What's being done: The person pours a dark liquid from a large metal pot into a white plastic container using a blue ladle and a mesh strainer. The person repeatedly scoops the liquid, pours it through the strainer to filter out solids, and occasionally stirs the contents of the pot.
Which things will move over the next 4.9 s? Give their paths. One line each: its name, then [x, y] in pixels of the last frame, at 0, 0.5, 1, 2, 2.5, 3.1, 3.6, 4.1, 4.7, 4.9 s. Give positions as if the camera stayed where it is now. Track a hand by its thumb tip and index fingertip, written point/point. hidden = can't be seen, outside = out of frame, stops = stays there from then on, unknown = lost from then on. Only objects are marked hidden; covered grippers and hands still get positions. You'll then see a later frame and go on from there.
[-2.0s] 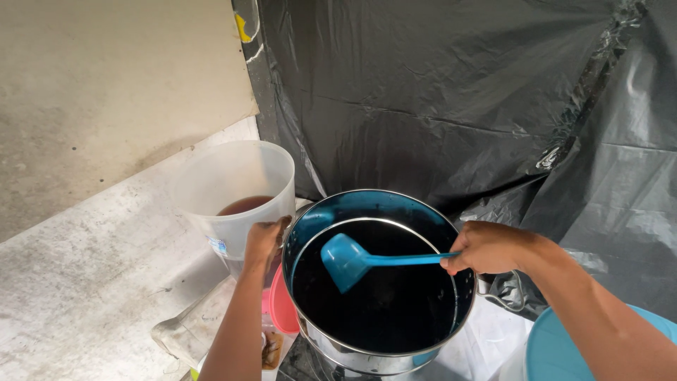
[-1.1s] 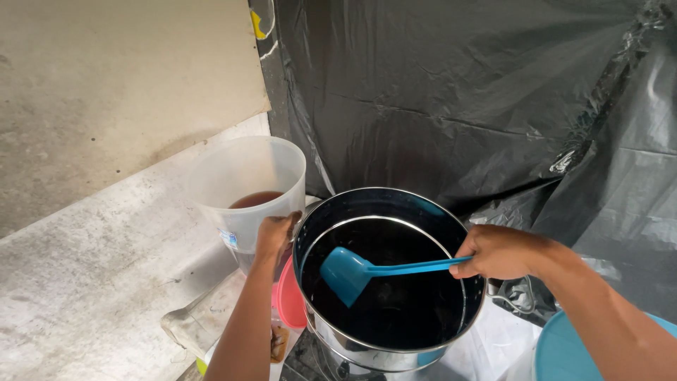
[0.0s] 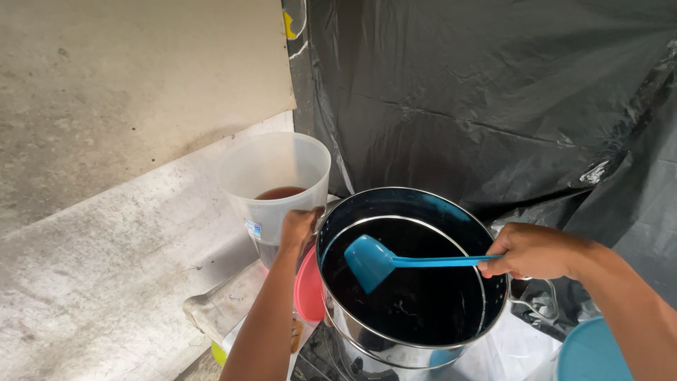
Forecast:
blue plastic ladle: [395, 261] [399, 252] [401, 256] [398, 251] [423, 228] [357, 156] [294, 188] [289, 189] stops
left hand: [324, 209]/[313, 226] [327, 207]/[320, 219] [327, 208]/[317, 220] [326, 204]/[324, 215] [305, 213]/[316, 225] [239, 198]/[240, 196] [238, 199]/[233, 194] [236, 193]/[238, 186] [219, 189]/[216, 189] [220, 225]/[216, 226]
right hand: [483, 268]/[495, 287] [485, 260]/[493, 284] [487, 257]/[510, 295] [501, 251]/[516, 290] [542, 238]/[540, 271] [444, 190]/[425, 204] [310, 197]/[318, 193] [311, 202]/[317, 195] [266, 196]/[277, 165] [219, 242]/[227, 215]

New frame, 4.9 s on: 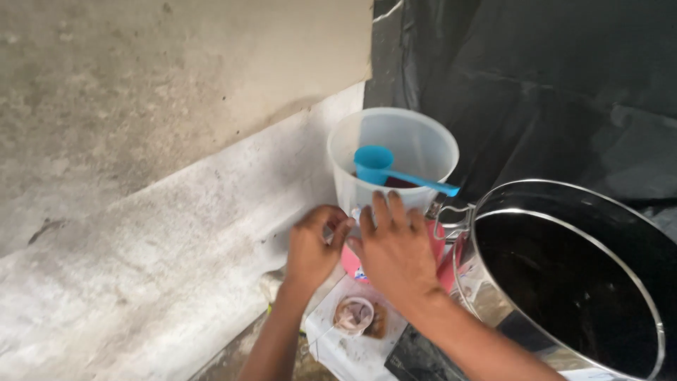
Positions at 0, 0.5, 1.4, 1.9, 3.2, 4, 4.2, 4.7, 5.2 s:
blue plastic ladle: [389, 174] [389, 174] [389, 174] [389, 174] [389, 174] [392, 178] [393, 176] [411, 168] [427, 149]
white mesh strainer with wire handle: [354, 315] [354, 317] [352, 320] [345, 304] [338, 268] [354, 158] [355, 134] [370, 107] [367, 136]
left hand: [352, 220]/[346, 220] [335, 313]/[337, 305] [325, 332]/[326, 343] [316, 333]/[322, 336] [308, 310]/[313, 319] [308, 189]/[315, 200] [310, 172]/[320, 182] [325, 142]/[334, 152] [334, 161]/[338, 170]
right hand: [354, 239]/[367, 211] [345, 323]/[348, 306] [358, 343]/[358, 331] [360, 330]/[361, 318] [369, 284]/[361, 279] [423, 181]/[436, 178] [425, 184]/[439, 182] [458, 173]/[470, 178] [490, 188]/[498, 185]

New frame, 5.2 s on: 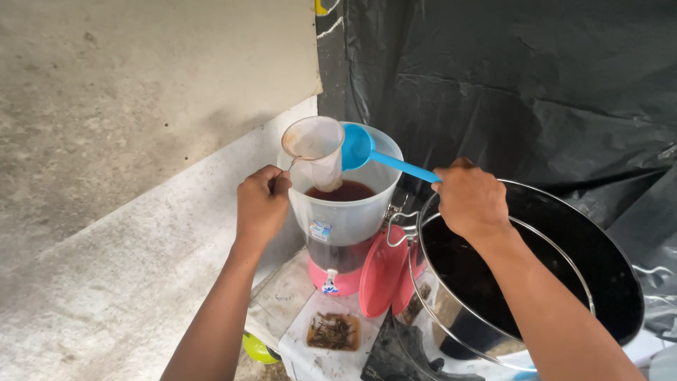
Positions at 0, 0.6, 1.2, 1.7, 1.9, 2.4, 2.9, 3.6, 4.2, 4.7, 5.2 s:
blue plastic ladle: [376, 157] [375, 150] [493, 151] [515, 271] [493, 270] [473, 274] [463, 272] [477, 261] [460, 255] [471, 253] [474, 265]
white mesh strainer with wire handle: [315, 150] [321, 165] [340, 149] [359, 160] [365, 159] [366, 162] [361, 161] [358, 162] [360, 159] stops
left hand: [283, 178]/[289, 186] [292, 193]/[297, 199] [295, 171]/[302, 178] [314, 176]/[319, 180] [326, 174]/[324, 181] [330, 175]/[330, 185] [326, 179]/[327, 186] [322, 179]/[323, 184] [321, 178]/[325, 185] stops
right hand: [433, 189]/[441, 185] [447, 190]/[446, 184] [654, 188]/[641, 210] [623, 277]/[639, 303] [579, 266]/[590, 276] [541, 266]/[544, 273] [537, 268]/[534, 273] [555, 255]/[548, 256] [527, 269]/[515, 274] [547, 276]/[539, 282] [548, 267]/[547, 274]

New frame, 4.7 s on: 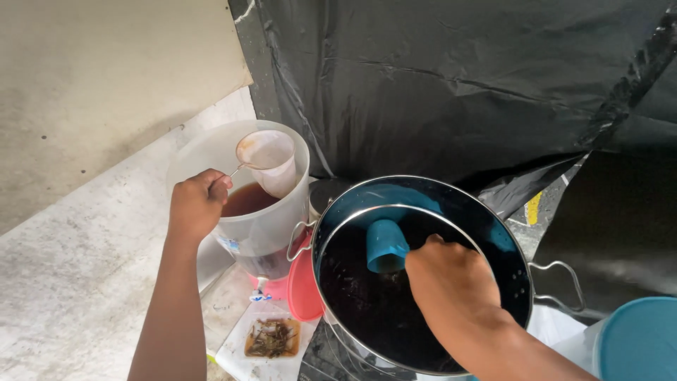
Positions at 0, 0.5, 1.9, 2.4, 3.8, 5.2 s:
blue plastic ladle: [396, 249] [394, 263] [386, 265] [383, 268] [391, 266] [433, 215]
right hand: [447, 277]/[440, 283] [446, 268]/[444, 276] [436, 269]/[433, 273] [440, 272]/[430, 280] [429, 260]/[445, 267] [544, 207]/[568, 228]

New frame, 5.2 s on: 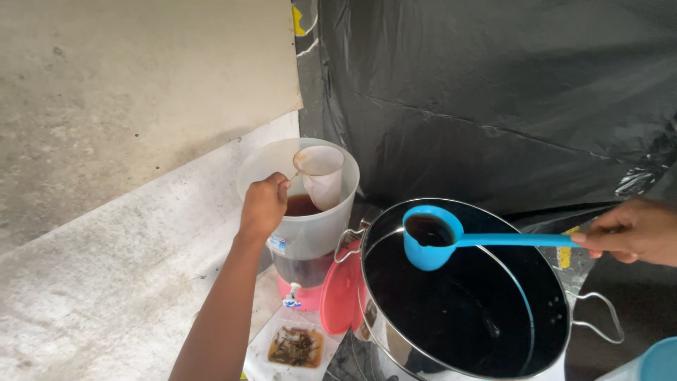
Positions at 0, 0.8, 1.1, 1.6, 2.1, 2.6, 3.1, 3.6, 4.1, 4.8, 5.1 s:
blue plastic ladle: [464, 240] [469, 207] [442, 188] [365, 136] [327, 148] [327, 160] [325, 156] [325, 153] [325, 151] [321, 154] [320, 155]
white mesh strainer with wire handle: [319, 171] [306, 182] [305, 182] [304, 181] [300, 186] [298, 189] [294, 188] stops
left hand: [285, 184]/[285, 193] [264, 192]/[262, 201] [264, 194]/[263, 202] [252, 204]/[265, 200] [259, 204]/[267, 201] [253, 210]/[265, 200] [264, 200]/[262, 202] stops
right hand: [576, 241]/[599, 264] [583, 209]/[589, 218] unknown

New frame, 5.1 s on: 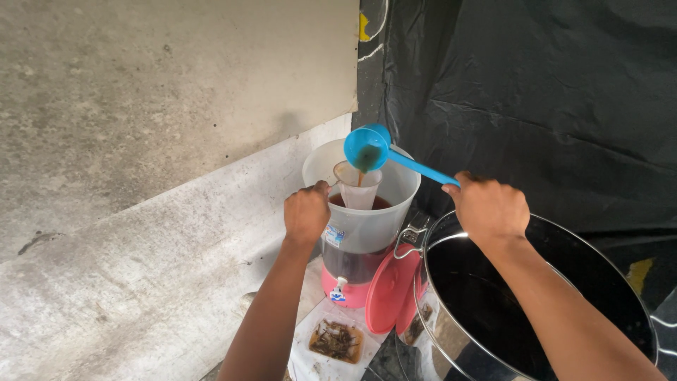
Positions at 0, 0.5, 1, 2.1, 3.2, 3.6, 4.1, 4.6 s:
blue plastic ladle: [390, 155] [386, 157] [394, 157] hidden [504, 293] [500, 296] [502, 299] [505, 304]
white mesh strainer with wire handle: [358, 183] [358, 183] [357, 180] [373, 148] [368, 167] stops
left hand: [325, 192]/[323, 197] [325, 192]/[322, 197] [326, 190]/[323, 196] [327, 161]/[333, 165] [327, 171]/[332, 174] [326, 173]/[330, 177] stops
right hand: [452, 193]/[462, 185] [454, 198]/[463, 189] [460, 204]/[462, 195] unknown

